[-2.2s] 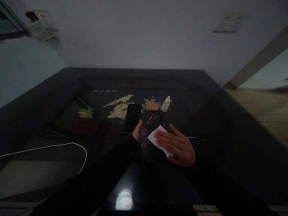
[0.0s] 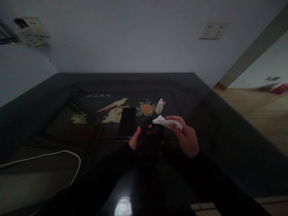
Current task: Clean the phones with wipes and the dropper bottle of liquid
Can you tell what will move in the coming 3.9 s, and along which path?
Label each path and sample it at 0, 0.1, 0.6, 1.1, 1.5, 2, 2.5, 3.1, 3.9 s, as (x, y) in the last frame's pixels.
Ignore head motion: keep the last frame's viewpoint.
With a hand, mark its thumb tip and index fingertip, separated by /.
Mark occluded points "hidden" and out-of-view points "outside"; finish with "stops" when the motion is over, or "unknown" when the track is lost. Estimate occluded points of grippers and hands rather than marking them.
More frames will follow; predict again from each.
folded white wipe: (166, 122) (165, 121) (168, 122) (157, 122) (155, 125) (179, 109) (147, 129) (139, 154) (173, 118)
phone in dark patterned case: (149, 142) (149, 142) (150, 142) (151, 143) (152, 142) (147, 140) (148, 144) (145, 135) (143, 137)
left hand: (141, 125)/(155, 128) (141, 125)/(155, 128) (142, 126)/(155, 128) (142, 127)/(158, 129) (141, 126)/(161, 131) (135, 122)/(155, 122) (139, 125)/(152, 122) (135, 123)/(151, 122) (133, 121)/(150, 120)
right hand: (172, 124)/(165, 122) (173, 123)/(165, 120) (175, 125)/(166, 120) (164, 125)/(154, 123) (159, 124)/(151, 125) (185, 108)/(180, 107) (154, 134)/(146, 131) (143, 156)/(135, 153) (175, 121)/(169, 116)

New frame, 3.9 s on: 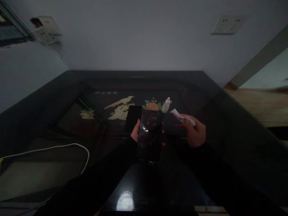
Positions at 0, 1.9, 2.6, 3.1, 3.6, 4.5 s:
folded white wipe: (182, 117) (160, 121) (154, 136) (154, 137) (157, 133) (159, 122)
right hand: (184, 121)/(178, 116) (163, 134)/(155, 126) (158, 145)/(150, 134) (158, 146)/(151, 136) (160, 144)/(153, 133) (162, 133)/(154, 123)

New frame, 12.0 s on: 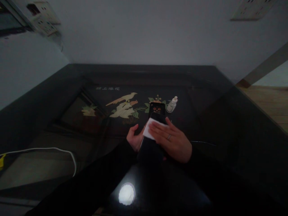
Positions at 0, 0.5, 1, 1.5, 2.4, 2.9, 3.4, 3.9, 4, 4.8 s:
folded white wipe: (154, 130) (147, 154) (149, 158) (145, 151) (160, 130) (167, 120) (162, 125) (152, 144) (155, 137) (156, 130)
black smartphone: (153, 141) (155, 135) (153, 131) (154, 131) (154, 135) (154, 135) (154, 136) (157, 137) stops
left hand: (141, 123)/(152, 122) (139, 123)/(153, 119) (139, 121)/(149, 115) (140, 123)/(154, 117) (141, 123)/(151, 117) (142, 123)/(150, 116) (143, 124)/(152, 117) (144, 123)/(154, 120) stops
right hand: (156, 144)/(147, 136) (153, 157)/(144, 151) (154, 161)/(145, 156) (148, 161)/(139, 153) (163, 141)/(155, 134) (167, 134)/(159, 126) (163, 137)/(156, 130) (157, 148)/(149, 139) (158, 144)/(150, 136) (160, 140)/(151, 133)

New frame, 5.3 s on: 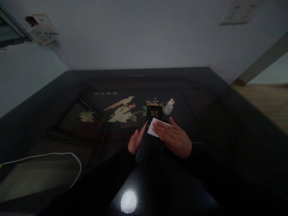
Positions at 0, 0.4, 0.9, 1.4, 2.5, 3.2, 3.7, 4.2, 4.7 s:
folded white wipe: (158, 128) (162, 129) (173, 121) (173, 121) (174, 120) (173, 120) (172, 122) (152, 122) (159, 120)
black smartphone: (151, 141) (146, 133) (142, 128) (148, 130) (147, 130) (145, 131) (147, 132) (154, 138) (148, 136)
left hand: (138, 128)/(149, 122) (138, 126)/(138, 116) (140, 131)/(134, 114) (144, 141)/(138, 117) (142, 136)/(139, 116) (141, 134)/(138, 116) (141, 135)/(138, 117) (149, 140)/(150, 120) (142, 135)/(142, 118)
right hand: (159, 143)/(151, 136) (167, 140)/(157, 133) (180, 117)/(175, 118) (178, 119)/(174, 118) (181, 116)/(175, 116) (178, 118)/(173, 116) (173, 121)/(170, 120) (158, 129)/(147, 122) (165, 128)/(155, 120)

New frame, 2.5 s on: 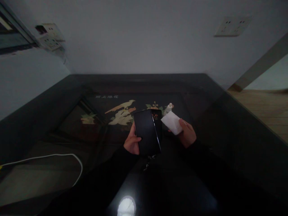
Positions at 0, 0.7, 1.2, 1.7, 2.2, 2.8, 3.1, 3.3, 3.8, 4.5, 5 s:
folded white wipe: (172, 122) (172, 123) (170, 124) (153, 124) (159, 122) (173, 124) (165, 121) (155, 130) (151, 156) (158, 127) (153, 130)
black smartphone: (147, 132) (145, 132) (147, 134) (154, 140) (149, 138) (147, 136) (149, 139) (147, 138) (146, 138) (150, 143) hidden
left hand: (143, 138)/(139, 119) (141, 135)/(138, 118) (142, 136)/(139, 119) (149, 142)/(150, 122) (143, 136)/(142, 120) (137, 128)/(141, 120) (140, 132)/(145, 122) (138, 131)/(143, 121) (138, 129)/(143, 120) (143, 132)/(150, 123) unknown
right hand: (179, 119)/(174, 119) (177, 120)/(172, 119) (172, 124)/(169, 122) (158, 131)/(147, 124) (164, 130)/(155, 122) (177, 126)/(168, 119) (170, 125)/(161, 115) (159, 142)/(148, 134) (159, 164)/(147, 154) (159, 143)/(149, 135) (156, 144)/(146, 136)

